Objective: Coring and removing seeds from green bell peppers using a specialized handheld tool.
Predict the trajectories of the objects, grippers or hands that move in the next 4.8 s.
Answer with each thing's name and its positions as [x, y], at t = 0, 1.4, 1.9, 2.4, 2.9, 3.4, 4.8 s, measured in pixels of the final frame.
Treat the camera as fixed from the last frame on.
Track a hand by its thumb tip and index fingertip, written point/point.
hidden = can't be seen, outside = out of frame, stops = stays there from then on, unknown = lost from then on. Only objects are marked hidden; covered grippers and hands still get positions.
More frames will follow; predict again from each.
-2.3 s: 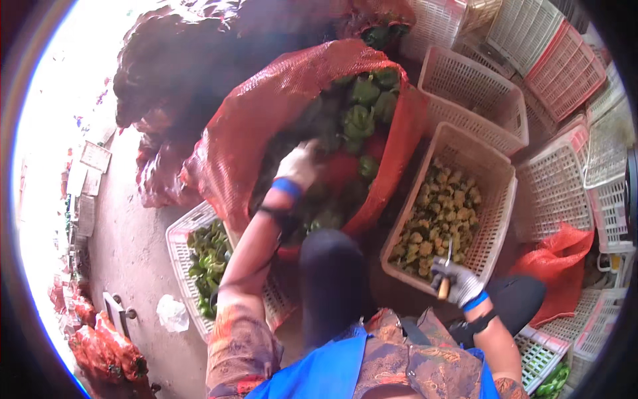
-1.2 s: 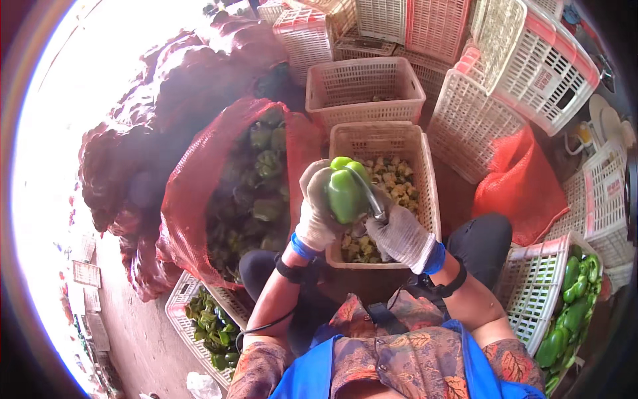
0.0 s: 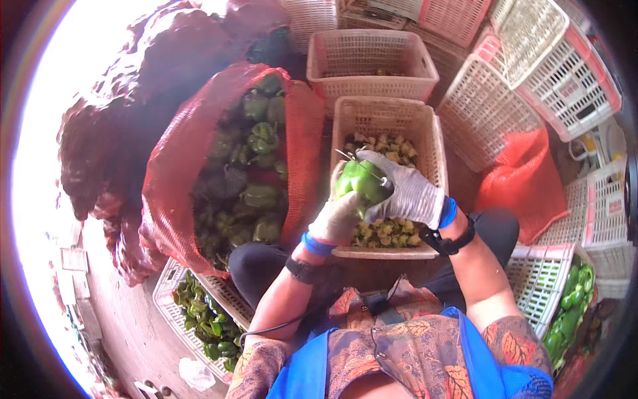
curved coring knife: [365, 169] [383, 194] [378, 181] [433, 160] [382, 194] [371, 184] [412, 170]
green bell pepper: [361, 184] [361, 195] [359, 184] [205, 240] hidden hidden hidden
green bell pepper: [259, 196] [259, 196] [259, 196] [259, 196] [259, 189] [325, 163] [374, 178]
left hand: [363, 191]/[356, 160] [356, 183]/[368, 177] [357, 188]/[364, 180] [201, 264]/[204, 252] [262, 202]/[270, 182] [337, 193]/[301, 125] [385, 199]/[358, 157]
right hand: [366, 218]/[363, 158] [377, 205]/[385, 182] [359, 202]/[360, 196] [416, 182]/[411, 172] [388, 218]/[386, 202] [380, 222]/[372, 170] [382, 193]/[399, 153]

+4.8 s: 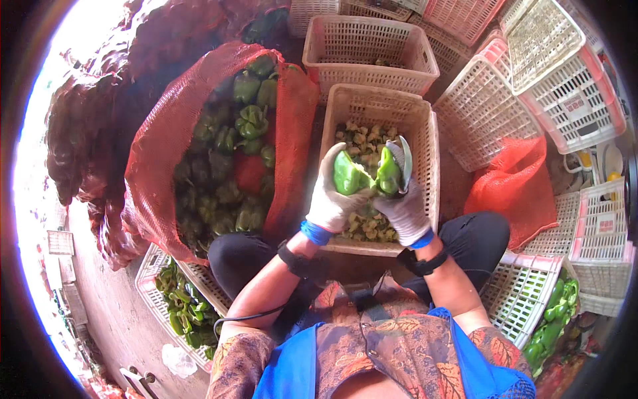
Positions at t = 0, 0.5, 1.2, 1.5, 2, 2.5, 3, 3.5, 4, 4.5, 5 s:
curved coring knife: [406, 168] [429, 149] [370, 165] [389, 150] [378, 192] [385, 198] [442, 185] [373, 190] [361, 182] [386, 205] [356, 154]
green bell pepper: [366, 174] [376, 187] [371, 202] [372, 204] [359, 187] [373, 198] [204, 196] hidden hidden hidden hidden
small green bell pepper: hidden hidden hidden hidden hidden hidden hidden hidden [303, 161] [359, 171] [357, 174]
left hand: [375, 196]/[350, 149] [338, 191]/[366, 179] [373, 222]/[383, 187] [371, 211]/[386, 182] [369, 202]/[368, 166] [388, 235]/[384, 181] [248, 224]/[239, 194] [241, 188]/[250, 171] [296, 168]/[315, 138] [361, 172]/[360, 148] [347, 191]/[350, 175]
right hand: [372, 189]/[393, 149] [416, 172]/[401, 166] [386, 182]/[380, 156] [389, 168]/[388, 161] [375, 224]/[373, 214] [374, 222]/[366, 209] [429, 195]/[420, 187] [384, 215]/[377, 202] [360, 213]/[361, 172] [397, 227]/[391, 203] [361, 175]/[364, 165]

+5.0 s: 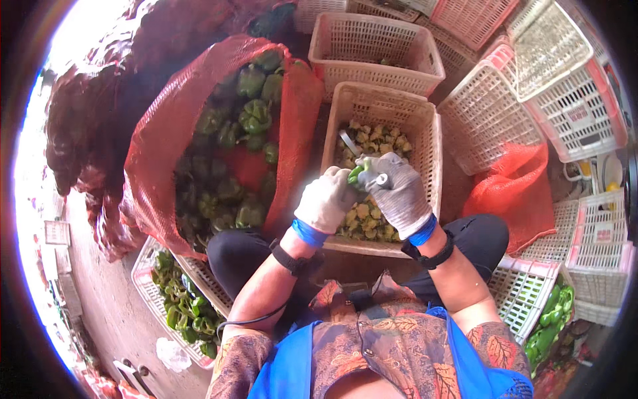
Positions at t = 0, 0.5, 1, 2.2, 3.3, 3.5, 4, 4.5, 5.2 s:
curved coring knife: [359, 155] [416, 152] [433, 158] [338, 171] hidden hidden [387, 179] [393, 165] [370, 170]
small green bell pepper: [359, 175] [374, 184] [229, 228] hidden hidden hidden hidden hidden hidden
green bell pepper: hidden hidden hidden [313, 165] [302, 138] [332, 180] [357, 190] [369, 213] [362, 208]
left hand: [349, 191]/[352, 175] [363, 192]/[368, 178] [218, 232]/[217, 216] [321, 179]/[292, 139] [304, 140]/[283, 135] [348, 154]/[345, 139] [340, 175]/[349, 168] [368, 193]/[381, 195] [354, 187]/[361, 184]
right hand: [363, 176]/[366, 166] [399, 159]/[387, 158] [413, 155]/[402, 161] [352, 195]/[356, 148] [206, 251]/[180, 229] [204, 260]/[174, 239] [352, 209]/[367, 168] [393, 196]/[361, 176] [374, 187]/[380, 177]

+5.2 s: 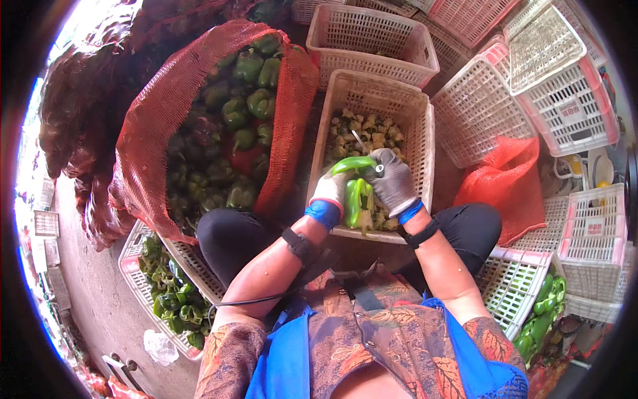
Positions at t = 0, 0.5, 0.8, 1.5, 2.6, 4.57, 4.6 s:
curved coring knife: [365, 152] [355, 194] [353, 202] [387, 169] hidden [409, 156] [408, 158]
green bell pepper: [356, 190] [339, 173] [344, 173] hidden hidden hidden hidden
dark-patched green bell pepper: [204, 130] [204, 130] [204, 130] [204, 130] [380, 160] [353, 165] [358, 165]
left hand: [348, 169]/[354, 167] [331, 160]/[346, 155] [342, 164]/[348, 158] [166, 222]/[147, 213] [392, 193]/[397, 155] [348, 164]/[330, 147] [351, 166]/[332, 148]
right hand: [369, 169]/[375, 159] [350, 210]/[348, 181] [341, 204]/[346, 198] [383, 186]/[383, 174] [382, 193]/[392, 151] [375, 169]/[377, 154] [379, 168]/[373, 158]

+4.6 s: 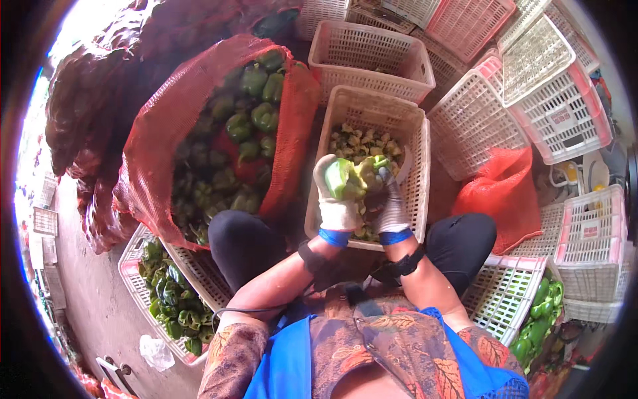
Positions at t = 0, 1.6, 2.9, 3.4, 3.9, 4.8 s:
curved coring knife: [403, 170] [399, 174] [398, 184] [371, 200] [377, 208] [396, 192]
dark-patched green bell pepper: [356, 178] [369, 194] [351, 33] [374, 67] hidden hidden
green bell pepper: [238, 127] [238, 127] hidden [242, 125] [222, 138] [375, 179]
left hand: [349, 178]/[331, 161] [364, 224]/[378, 199] [337, 44]/[338, 44] [246, 159]/[251, 140] [233, 153]/[235, 134] [359, 184]/[364, 155]
right hand: [376, 180]/[370, 170] [395, 186]/[376, 179] [398, 187]/[381, 193] [371, 212]/[377, 192] [372, 223]/[369, 207] [377, 207]/[383, 160]

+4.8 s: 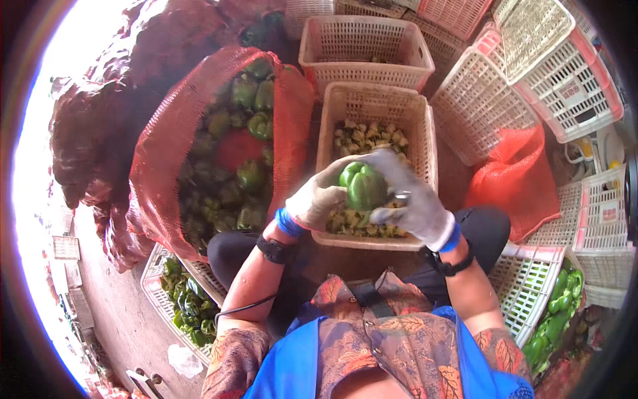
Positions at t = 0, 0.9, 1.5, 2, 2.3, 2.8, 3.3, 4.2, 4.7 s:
curved coring knife: [394, 192] [375, 155] [388, 164] [386, 186] [368, 162] [382, 192] [348, 198] [401, 186] [398, 197]
green bell pepper: [363, 186] [363, 185] [377, 190] [334, 184] [365, 190] [338, 190] [333, 192] hidden hidden
left hand: [350, 190]/[358, 155] [365, 193]/[373, 178] [377, 212]/[373, 177] [343, 184]/[354, 168] [370, 196]/[374, 177] [324, 168]/[339, 168] [333, 172]/[340, 176] [163, 277]/[146, 272] [270, 178]/[261, 152]
right hand: [375, 209]/[377, 160] [383, 170]/[365, 161] [378, 190]/[382, 185] [385, 175]/[382, 179] [375, 184]/[372, 174] [369, 205]/[362, 171] [353, 206]/[344, 191] [392, 186]/[384, 159] [395, 204]/[388, 187]

